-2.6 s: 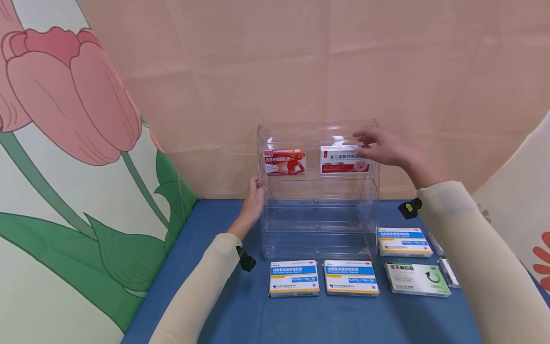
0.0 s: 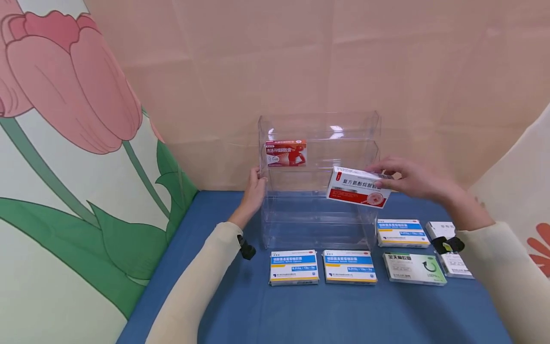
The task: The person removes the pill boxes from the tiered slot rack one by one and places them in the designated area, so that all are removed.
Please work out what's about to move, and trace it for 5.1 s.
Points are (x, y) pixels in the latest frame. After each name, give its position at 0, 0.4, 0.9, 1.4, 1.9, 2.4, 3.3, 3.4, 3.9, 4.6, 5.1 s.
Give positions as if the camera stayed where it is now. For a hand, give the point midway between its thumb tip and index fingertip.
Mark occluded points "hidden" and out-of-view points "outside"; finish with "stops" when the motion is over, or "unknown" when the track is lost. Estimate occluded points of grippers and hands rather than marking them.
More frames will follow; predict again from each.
white and red medicine box: (358, 187) (346, 214) (330, 239) (317, 257) (305, 276) (299, 290) (295, 304) stops
right hand: (366, 180) (352, 206) (336, 230) (322, 245) (310, 263) (301, 276) (297, 289) (297, 289) (303, 279) (308, 251) (307, 225)

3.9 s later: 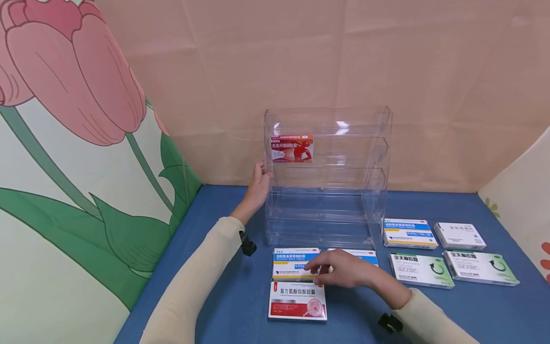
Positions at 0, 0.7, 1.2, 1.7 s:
right hand: (306, 278) (312, 250) (312, 223) (311, 191)

